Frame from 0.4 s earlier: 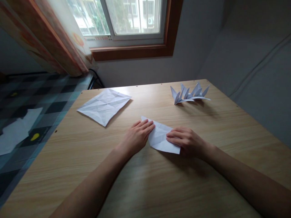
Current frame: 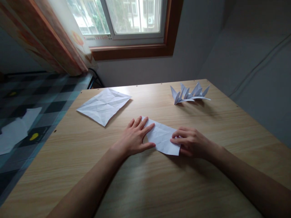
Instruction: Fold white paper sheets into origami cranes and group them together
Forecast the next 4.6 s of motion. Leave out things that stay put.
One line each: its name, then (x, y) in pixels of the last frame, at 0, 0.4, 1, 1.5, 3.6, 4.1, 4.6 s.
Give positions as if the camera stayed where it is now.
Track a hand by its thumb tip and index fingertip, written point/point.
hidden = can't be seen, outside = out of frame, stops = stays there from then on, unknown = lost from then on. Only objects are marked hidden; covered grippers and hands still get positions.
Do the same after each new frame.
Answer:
white paper sheet being folded: (161, 137) (159, 131) (159, 131) (160, 132) (157, 125) (165, 126) (159, 133)
left hand: (155, 145)/(154, 125) (152, 139)/(154, 125) (156, 142)/(162, 131) (161, 150)/(163, 130) unknown
right hand: (177, 147)/(172, 144) (173, 131)/(169, 126) (170, 138)/(163, 133) (180, 136)/(175, 137) (157, 134)/(158, 121) (160, 127)/(171, 111) (166, 126)/(162, 121)

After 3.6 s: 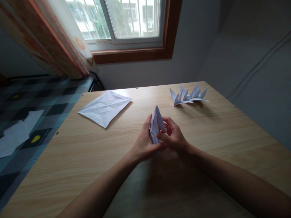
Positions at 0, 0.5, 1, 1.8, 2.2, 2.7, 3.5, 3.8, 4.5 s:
white paper sheet being folded: (157, 126) (164, 127) (158, 134) (157, 135) (163, 133) (154, 133) (156, 132) (160, 141) (157, 140)
right hand: (156, 134)/(157, 122) (159, 128)/(170, 112) (165, 127)/(162, 122) (171, 129)/(161, 126) (169, 126)/(165, 124) (166, 134)/(159, 132) (167, 129)/(163, 127) (166, 133)/(161, 131) (162, 150)/(159, 129)

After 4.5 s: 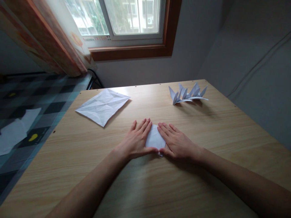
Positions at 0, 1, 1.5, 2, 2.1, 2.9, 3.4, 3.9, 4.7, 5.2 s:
white paper sheet being folded: (155, 139) (154, 134) (156, 133) (156, 134) (157, 134) (159, 132) (158, 133) (158, 136) stops
left hand: (158, 151)/(152, 123) (155, 148)/(151, 133) (150, 139)/(150, 140) (149, 135)/(149, 134) (149, 136)/(154, 133) (154, 141)/(155, 133) (154, 147)/(155, 128) (149, 149)/(158, 133) (156, 148)/(157, 133) (156, 151)/(158, 133)
right hand: (160, 149)/(158, 128) (160, 153)/(157, 142) (163, 144)/(166, 144) (163, 138)/(165, 140) (164, 139)/(163, 138) (170, 156)/(163, 154) (175, 139)/(162, 136) (169, 140)/(165, 142) (164, 145)/(159, 141) (173, 142)/(165, 137)

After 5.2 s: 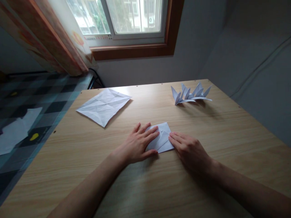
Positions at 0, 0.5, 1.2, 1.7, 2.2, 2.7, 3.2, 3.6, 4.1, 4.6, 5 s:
white paper sheet being folded: (161, 137) (160, 137) (161, 140) (162, 139) (163, 138) (161, 133) (159, 133) (159, 131) (161, 132) (161, 138) (160, 137)
left hand: (158, 153)/(160, 134) (157, 154)/(159, 127) (158, 152)/(154, 141) (160, 153)/(152, 145) (154, 141)/(151, 144) (152, 138)/(150, 144) (159, 142)/(164, 142) (154, 140)/(162, 142) (152, 143)/(152, 141) (157, 140)/(154, 141) (156, 136)/(155, 135)
right hand: (176, 144)/(167, 138) (171, 140)/(163, 138) (172, 153)/(174, 147) (175, 142)/(172, 144) (175, 133)/(175, 137) (164, 149)/(163, 147) (157, 152)/(154, 141) (166, 145)/(163, 143) (169, 144)/(168, 146) (172, 146)/(173, 147) (172, 144)/(168, 145)

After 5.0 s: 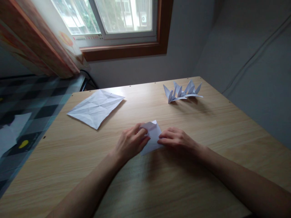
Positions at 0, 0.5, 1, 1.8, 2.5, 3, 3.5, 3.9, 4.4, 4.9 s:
white paper sheet being folded: (151, 136) (147, 133) (155, 129) (160, 130) (159, 135) (160, 135) (161, 135) (160, 133) (154, 130) (154, 134)
left hand: (148, 136)/(146, 135) (142, 130)/(132, 108) (151, 145)/(150, 143) (150, 145)/(149, 149) (147, 147)/(148, 151) (149, 147)/(147, 150) (149, 146)/(153, 145) (150, 147)/(157, 143) (154, 154)/(156, 142) (151, 144)/(152, 129)
right hand: (164, 142)/(160, 144) (161, 150)/(156, 149) (155, 152)/(151, 138) (169, 137)/(170, 141) (171, 134)/(174, 138) (176, 122)/(173, 127) (175, 121)/(177, 123) (170, 117)/(177, 118) (158, 126)/(159, 116) (157, 127)/(152, 117)

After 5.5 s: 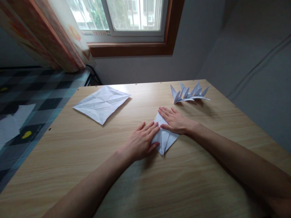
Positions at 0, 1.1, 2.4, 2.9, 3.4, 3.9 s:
white paper sheet being folded: (164, 133) (163, 136) (166, 140) (166, 140) (169, 118) (165, 126)
left hand: (158, 144)/(161, 129) (149, 132)/(156, 131) (164, 149)/(158, 135) (164, 151)/(157, 134) (163, 146)/(152, 114) (164, 148)/(160, 134)
right hand: (160, 125)/(157, 112) (171, 129)/(167, 130) (182, 177)/(168, 159) (175, 130)/(174, 123) (174, 124)/(169, 123) (161, 139)/(159, 129)

